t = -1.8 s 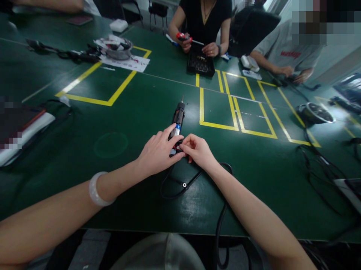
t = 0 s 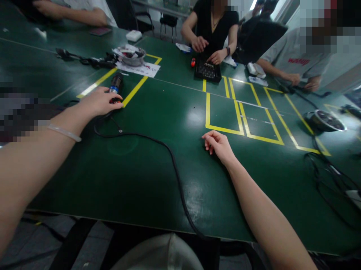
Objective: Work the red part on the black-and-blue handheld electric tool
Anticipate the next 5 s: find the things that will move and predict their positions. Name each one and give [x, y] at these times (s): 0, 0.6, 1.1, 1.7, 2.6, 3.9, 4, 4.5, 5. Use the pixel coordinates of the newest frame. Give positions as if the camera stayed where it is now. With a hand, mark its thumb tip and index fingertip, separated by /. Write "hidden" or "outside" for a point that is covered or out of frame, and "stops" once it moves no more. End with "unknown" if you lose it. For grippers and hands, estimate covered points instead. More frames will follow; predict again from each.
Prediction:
black-and-blue corded electric screwdriver: hidden [110, 88] [149, 111] [189, 128] [188, 128] [188, 128] [188, 127] [172, 119] [119, 91]
right hand: [205, 136]/[204, 139] [204, 137]/[203, 140] [206, 133]/[205, 142] [190, 143]/[193, 143] [192, 143]/[194, 142] [191, 141]/[190, 145] [191, 141]/[190, 145] [220, 129]/[219, 132] [211, 134]/[210, 137]

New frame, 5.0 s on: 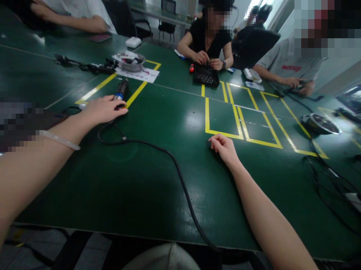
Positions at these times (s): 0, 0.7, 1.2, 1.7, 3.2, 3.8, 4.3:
black-and-blue corded electric screwdriver: [119, 97] [110, 93] [156, 121] [191, 134] [189, 133] stops
left hand: [132, 109]/[127, 105] [129, 105]/[118, 99] [168, 134]/[162, 128] [193, 155]/[195, 142] [192, 156]/[194, 144] [193, 156]/[193, 146] [193, 153]/[191, 146]
right hand: [212, 139]/[210, 142] [209, 142]/[207, 144] [202, 144]/[200, 147] [192, 151]/[194, 151] [191, 150]/[194, 151] stops

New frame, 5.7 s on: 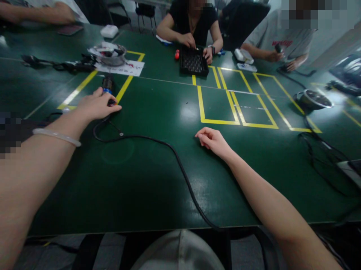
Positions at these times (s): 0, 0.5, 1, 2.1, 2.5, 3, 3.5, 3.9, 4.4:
black-and-blue corded electric screwdriver: [107, 92] [94, 89] [109, 96] [182, 126] stops
left hand: [121, 107]/[114, 102] [111, 107]/[98, 98] [128, 106]/[119, 103] [189, 152]/[189, 133] [190, 152]/[189, 138] [189, 151]/[189, 137] stops
right hand: [199, 136]/[197, 138] [199, 135]/[196, 138] [198, 136]/[196, 138] [192, 144]/[192, 141] [189, 143]/[192, 143] stops

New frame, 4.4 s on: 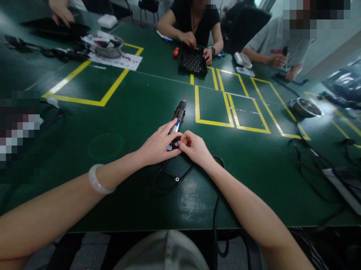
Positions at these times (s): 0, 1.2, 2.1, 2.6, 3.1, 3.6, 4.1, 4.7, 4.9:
black-and-blue corded electric screwdriver: [177, 125] [173, 124] [98, 87] [87, 84] [112, 98] [140, 113] [170, 124] [166, 125] [166, 124]
left hand: [180, 149]/[181, 137] [175, 146]/[176, 139] [113, 101]/[106, 100] [114, 98]/[98, 93] unknown
right hand: [179, 144]/[183, 145] [189, 136]/[188, 138] [195, 135]/[194, 137] [194, 137]/[193, 139] [193, 137]/[192, 139] [185, 139]/[185, 143] [177, 146]/[182, 144] [181, 141]/[183, 139] [179, 141]/[181, 139]

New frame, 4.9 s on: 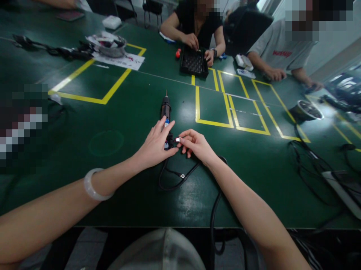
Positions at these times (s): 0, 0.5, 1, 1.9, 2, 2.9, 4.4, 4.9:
black-and-blue corded electric screwdriver: [166, 123] [167, 123] [167, 124] [167, 124] [167, 124] [167, 124] [150, 114] [112, 91]
left hand: [178, 148]/[175, 122] [177, 147]/[175, 123] [176, 146]/[176, 124] [176, 145]/[175, 125] [176, 146]/[175, 126] [176, 146]/[176, 126] [158, 135]/[157, 128] [126, 109]/[121, 103]
right hand: [178, 140]/[180, 138] [176, 141]/[178, 139] [175, 141]/[177, 141] [175, 142]/[175, 140] [174, 144]/[175, 140] [174, 142]/[176, 139] [196, 132]/[194, 134] [196, 131]/[194, 134]

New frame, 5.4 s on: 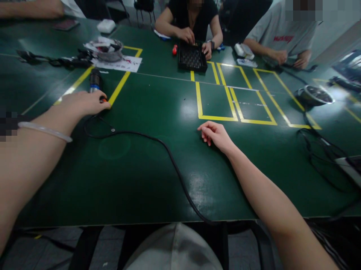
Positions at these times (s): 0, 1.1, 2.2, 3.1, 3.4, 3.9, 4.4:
black-and-blue corded electric screwdriver: [95, 89] [136, 109] [177, 128] [178, 128] [176, 127] [162, 119] hidden
left hand: [118, 104]/[107, 98] [150, 122]/[143, 117] [187, 152]/[184, 131] [186, 151]/[185, 137] [184, 149]/[182, 138] [169, 139]/[166, 131] unknown
right hand: [201, 128]/[199, 131] [198, 125]/[201, 135] [189, 143]/[191, 140] [184, 144]/[187, 142] [189, 146]/[185, 140] [200, 130]/[199, 130] [201, 129]/[200, 130]

